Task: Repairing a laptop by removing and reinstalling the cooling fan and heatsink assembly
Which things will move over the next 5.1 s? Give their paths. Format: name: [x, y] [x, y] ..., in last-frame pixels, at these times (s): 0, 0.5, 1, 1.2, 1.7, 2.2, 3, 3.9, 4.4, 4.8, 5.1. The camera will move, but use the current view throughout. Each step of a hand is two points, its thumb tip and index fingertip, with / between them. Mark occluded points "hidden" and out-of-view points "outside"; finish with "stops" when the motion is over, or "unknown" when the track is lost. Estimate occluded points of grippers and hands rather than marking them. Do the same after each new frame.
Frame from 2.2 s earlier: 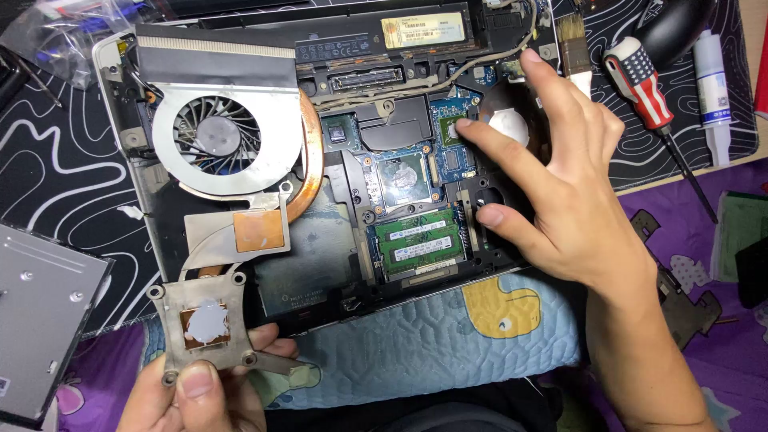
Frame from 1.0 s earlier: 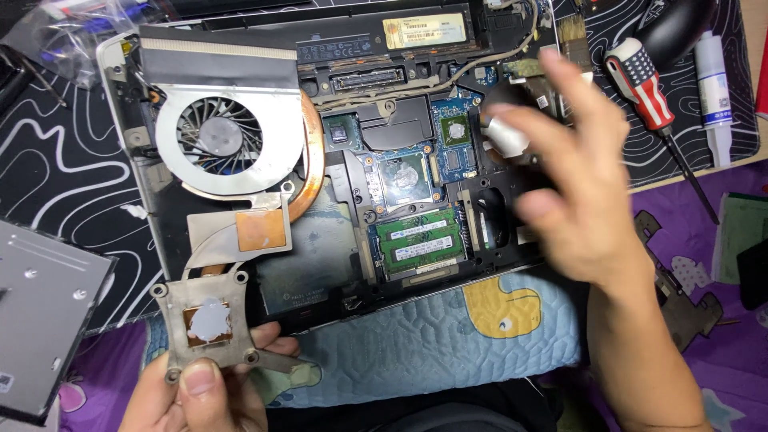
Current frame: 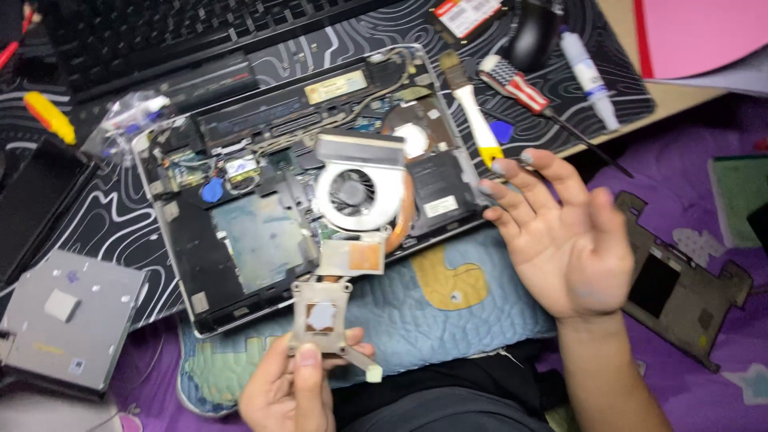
cooling fan and copper heatsink assembly: [353, 228] [496, 257] [508, 271] [513, 275] [536, 319] [531, 320] [453, 294] [427, 276] [573, 271] [590, 262] [587, 254]
left hand: [309, 342]/[330, 328] [389, 318]/[408, 321] [404, 313]/[427, 317] [406, 323]/[430, 330] [558, 425]/[537, 297] [522, 398]/[490, 281] [442, 377]/[372, 264] [429, 345]/[390, 298] [410, 365]/[385, 304] [395, 362]/[398, 312] [486, 423]/[420, 319]
right hand: [600, 191]/[532, 157] [591, 308]/[503, 157] [595, 340]/[539, 138] [585, 339]/[533, 140] [536, 292]/[506, 139] [565, 346]/[530, 153] [457, 382]/[539, 185] [374, 332]/[527, 141] [673, 285]/[547, 110] [685, 277]/[557, 111] [692, 271]/[563, 108]

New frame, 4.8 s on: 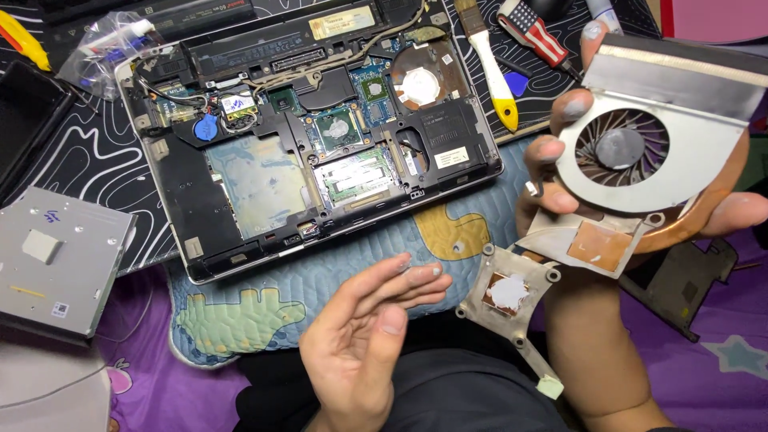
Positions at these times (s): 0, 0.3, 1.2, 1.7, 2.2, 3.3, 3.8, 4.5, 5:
cooling fan and copper heatsink assembly: [612, 210] [607, 204] [536, 180] [506, 154] [465, 164] [475, 177] [480, 186] [450, 320] [455, 352]
left hand: [401, 310]/[404, 261] [495, 370]/[428, 268] [446, 313]/[440, 301] [335, 247]/[347, 238] [310, 174]/[315, 184] [358, 217]/[348, 192] [343, 212]/[344, 207] [386, 327]/[386, 336] [424, 357]/[415, 359]
right hand: [723, 219]/[587, 49] [728, 214]/[593, 47] [650, 210]/[563, 59] [719, 99]/[541, 49] [500, 163]/[624, 70] [513, 163]/[596, 73] [526, 172]/[558, 107] [521, 381]/[589, 235] [440, 341]/[441, 251]

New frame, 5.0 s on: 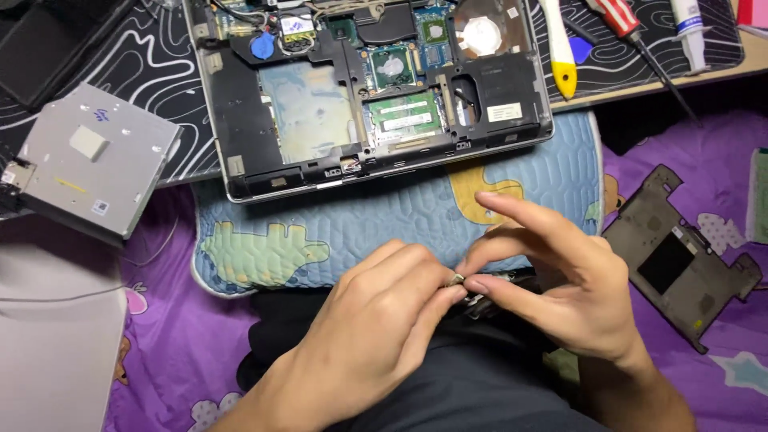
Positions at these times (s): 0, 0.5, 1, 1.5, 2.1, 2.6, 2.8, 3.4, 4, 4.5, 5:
cooling fan and copper heatsink assembly: [490, 294] [490, 286] [492, 285] [495, 242] [589, 59] [470, 35] [456, 40] [447, 31] stops
left hand: [460, 293]/[447, 297] [470, 288]/[458, 283] [460, 268]/[447, 269] [420, 188]/[416, 199] [370, 119]/[377, 112] [374, 103]/[360, 83] [380, 98]/[361, 75] [375, 90]/[357, 41] [380, 86]/[354, 34] stops
right hand: [472, 286]/[488, 195] [479, 282]/[482, 202] [510, 250]/[534, 188] [492, 287]/[578, 188] [606, 139]/outside [517, 81]/outside [502, 84]/outside [493, 87]/outside [491, 82]/outside [496, 69]/outside [506, 70]/outside

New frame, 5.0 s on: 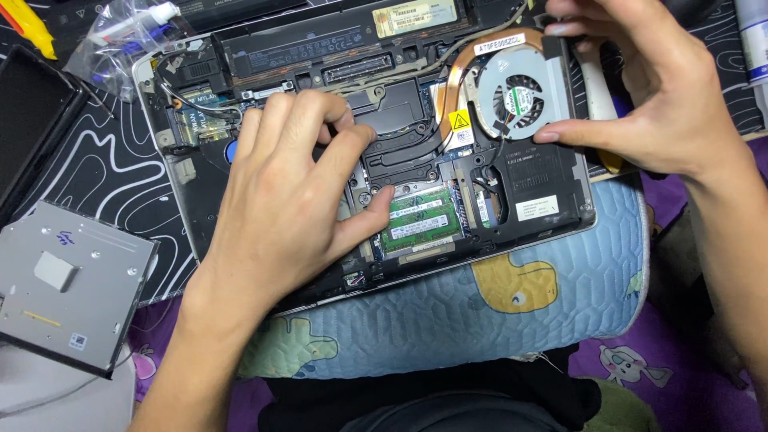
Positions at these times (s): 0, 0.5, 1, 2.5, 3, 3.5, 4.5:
right hand: [546, 146]/outside [555, 146]/outside [547, 140]/outside [546, 150]/outside [551, 154]/outside [554, 150]/outside [563, 155]/outside

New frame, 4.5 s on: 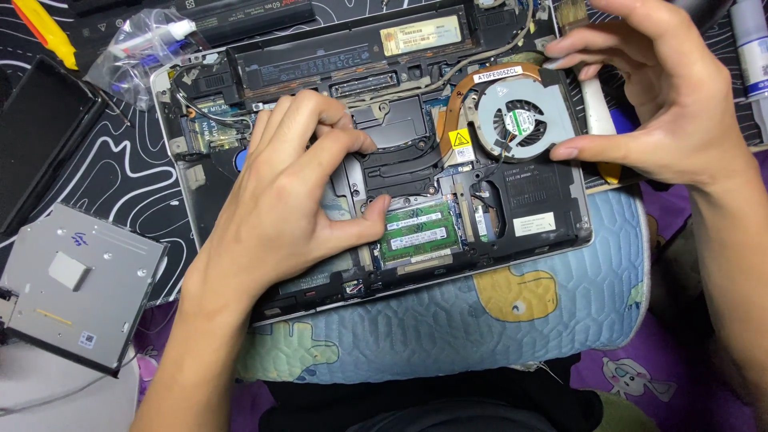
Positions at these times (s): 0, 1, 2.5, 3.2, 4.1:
right hand: [561, 169]/[599, 4] [553, 158]/[606, 29] [545, 158]/[577, 1] [591, 73]/outside [535, 146]/[516, 5]

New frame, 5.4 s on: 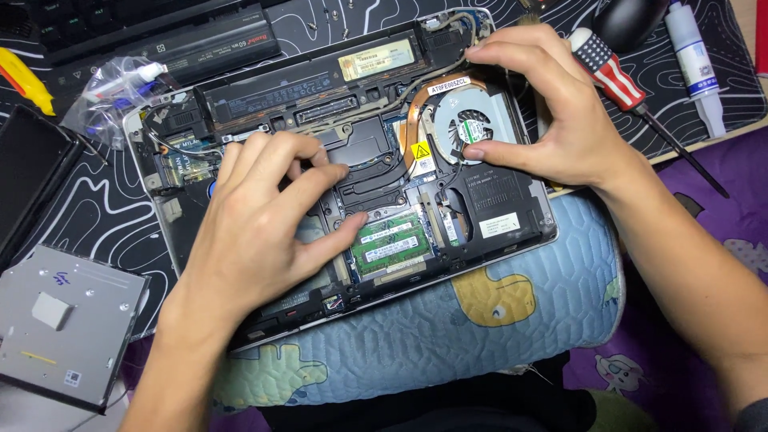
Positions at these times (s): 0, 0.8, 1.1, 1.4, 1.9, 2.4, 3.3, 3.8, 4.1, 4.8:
cooling fan and copper heatsink assembly: [431, 146] [428, 147] [428, 146] [428, 147] [418, 141] [415, 132] stops
left hand: [365, 219]/[340, 174] [362, 220]/[335, 174] [373, 227]/[335, 168] [382, 230]/[333, 169] [388, 242]/[333, 169] [395, 252]/[355, 192] [380, 251]/[354, 194] [380, 236]/[320, 162] [372, 232]/[301, 158] [369, 229]/[302, 151]
right hand: [467, 150]/[476, 53] [469, 150]/[481, 61] [470, 146]/[478, 68] [471, 147]/[479, 70] [431, 199]/[395, 173] [434, 192]/[395, 159] [439, 193]/[402, 164] [434, 193]/[401, 167] [427, 194]/[392, 167] [420, 180]/[385, 151]

